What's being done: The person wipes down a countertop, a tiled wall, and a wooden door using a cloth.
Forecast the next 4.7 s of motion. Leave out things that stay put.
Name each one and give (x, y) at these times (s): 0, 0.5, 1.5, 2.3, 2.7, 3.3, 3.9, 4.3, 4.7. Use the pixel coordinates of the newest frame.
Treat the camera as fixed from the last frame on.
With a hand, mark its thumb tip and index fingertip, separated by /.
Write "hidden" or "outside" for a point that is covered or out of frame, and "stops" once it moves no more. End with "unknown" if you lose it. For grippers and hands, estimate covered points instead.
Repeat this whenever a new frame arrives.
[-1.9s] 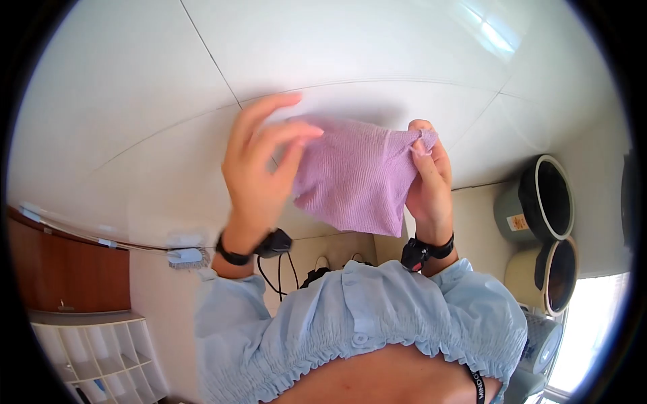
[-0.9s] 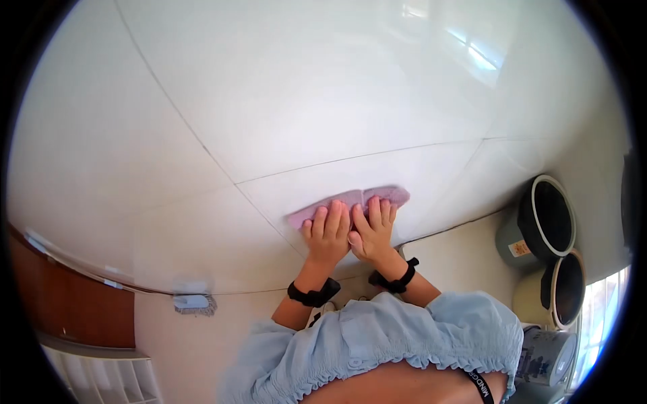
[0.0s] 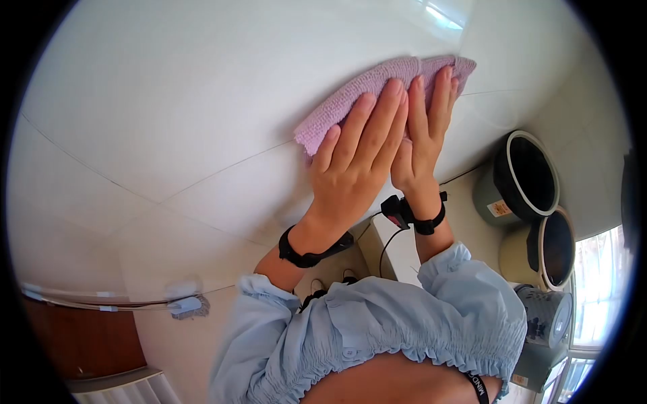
purple cleaning cloth: (389, 93) (376, 177) (148, 192) (117, 209) hidden (73, 145) (284, 93) (332, 176) (211, 198)
left hand: (387, 130)/(391, 98) (369, 205)/(374, 186) (173, 231)/(130, 203) (139, 243)/(104, 220) unknown
right hand: (396, 132)/(401, 85) (369, 189)/(378, 170) (160, 221)/(140, 187) (140, 238)/(111, 210) unknown

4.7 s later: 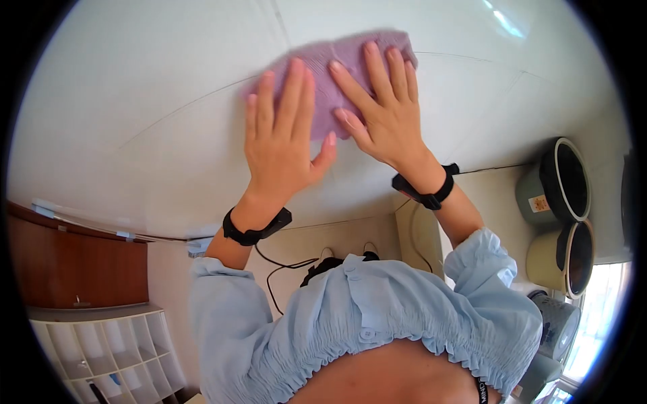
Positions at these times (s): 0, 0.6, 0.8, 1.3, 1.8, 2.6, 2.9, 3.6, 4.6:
purple cleaning cloth: (329, 81) (216, 101) (245, 133) (228, 93) (267, 115) (148, 114) (211, 170) (206, 175) (127, 151)
left hand: (333, 129)/(308, 75) (235, 143)/(207, 105) (258, 165)/(236, 138) (241, 143)/(215, 105) (276, 155)/(251, 120) (155, 153)/(143, 116) (215, 194)/(205, 171) (211, 198)/(203, 177) (133, 179)/(124, 152)
right hand: (340, 111)/(332, 73) (223, 128)/(208, 98) (249, 154)/(240, 133) (234, 125)/(225, 99) (269, 138)/(263, 115) (154, 134)/(144, 110) (214, 182)/(211, 167) (208, 192)/(203, 178) (130, 167)/(122, 151)

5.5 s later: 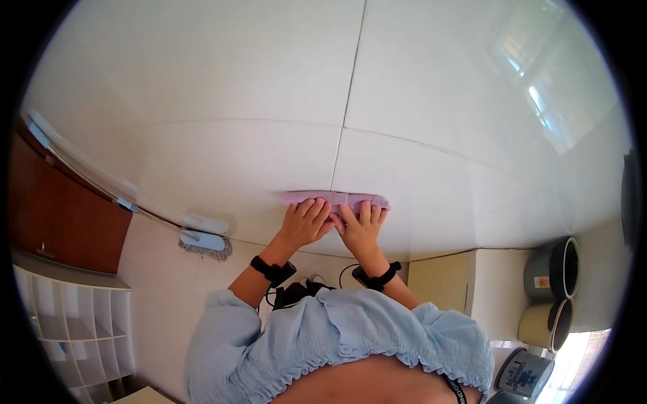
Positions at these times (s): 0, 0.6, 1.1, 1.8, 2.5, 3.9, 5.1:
purple cleaning cloth: (337, 202) (322, 180) (238, 71) (151, 81) (187, 157) (219, 176) (122, 132)
left hand: (333, 221)/(322, 196) (328, 210)/(311, 177) (232, 117)/(219, 63) (157, 128)/(137, 76) (177, 177)/(171, 153) (219, 199)/(206, 176) (113, 175)/(113, 134)
right hand: (331, 208)/(335, 196) (324, 197)/(321, 179) (239, 108)/(236, 60) (158, 125)/(150, 60) (196, 180)/(185, 157) (219, 199)/(221, 179) (121, 154)/(126, 130)

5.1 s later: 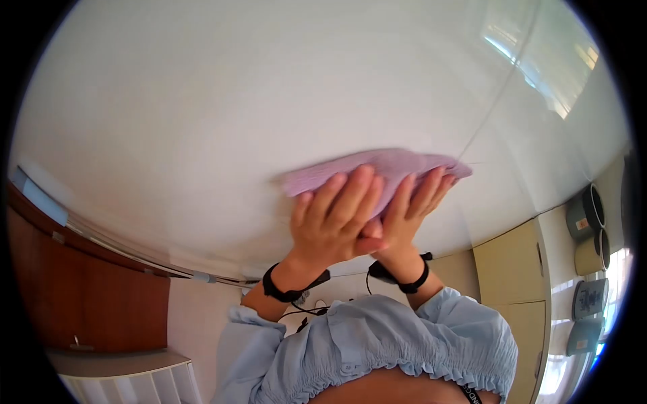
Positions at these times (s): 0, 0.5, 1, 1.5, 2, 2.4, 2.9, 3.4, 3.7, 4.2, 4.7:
purple cleaning cloth: (382, 172) (210, 176) (263, 186) (343, 219) (387, 211) (400, 126) (167, 144) (111, 177) (138, 185) (145, 196) (231, 243)
left hand: (388, 246)/(371, 176) (220, 248)/(162, 186) (270, 229)/(230, 191) (347, 244)/(327, 221) (378, 238)/(381, 212) (385, 158)/(389, 66) (142, 94)/(94, 21) (110, 182)/(67, 141) (147, 216)/(113, 179) (163, 226)/(126, 192) (251, 257)/(224, 242)
right hand: (360, 211)/(384, 168) (207, 226)/(196, 186) (272, 214)/(263, 184) (350, 233)/(345, 216) (383, 224)/(388, 204) (417, 126)/(447, 44) unknown

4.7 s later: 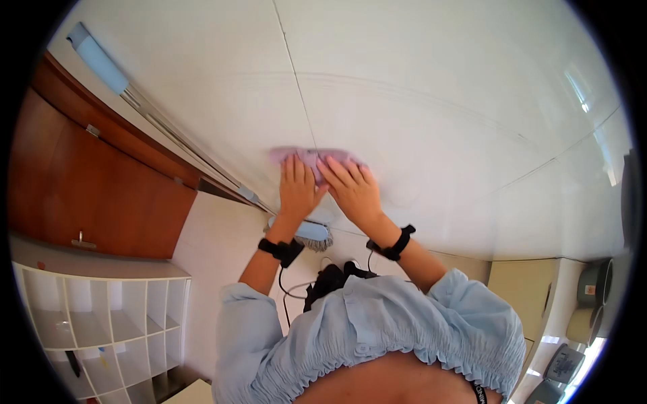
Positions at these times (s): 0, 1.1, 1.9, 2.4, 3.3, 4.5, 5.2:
purple cleaning cloth: (316, 163) (265, 128) (248, 158) (324, 170) (203, 140) (161, 120) (173, 138)
left hand: (328, 184)/(306, 160) (268, 157)/(251, 125) (256, 176)/(244, 156) (317, 195)/(312, 172) (208, 182)/(208, 150) (165, 134)/(153, 116) (178, 147)/(172, 137)
right hand: (329, 185)/(320, 162) (267, 150)/(267, 128) (253, 172)/(247, 154) (319, 184)/(327, 169) (201, 159)/(201, 144) (164, 133)/(161, 118) (172, 147)/(163, 137)

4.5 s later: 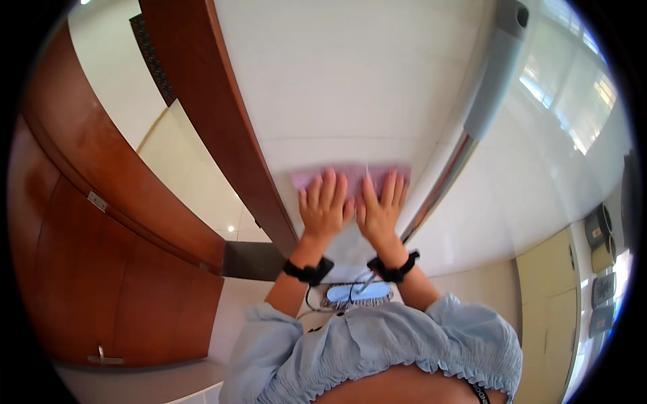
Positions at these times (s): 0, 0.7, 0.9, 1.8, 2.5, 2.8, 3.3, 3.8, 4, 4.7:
purple cleaning cloth: (352, 179) (323, 208) (323, 186) (252, 162) (264, 181) (277, 204) (259, 208) (258, 199) (268, 207) (246, 173)
left hand: (351, 199)/(336, 172) (325, 221)/(310, 208) (324, 204)/(303, 181) (254, 196)/(222, 165) (255, 213)/(238, 179) (263, 225)/(258, 201) (257, 230)/(248, 195) (251, 216)/(249, 182) (255, 218)/(261, 188) (238, 184)/(246, 152)
right hand: (354, 198)/(359, 176) (329, 220)/(322, 206) (328, 198)/(322, 181) (253, 188)/(249, 162) (260, 199)/(264, 181) (271, 215)/(280, 201) (250, 223)/(245, 208) (248, 217)/(247, 202) (248, 218)/(248, 203) (236, 184)/(237, 164)

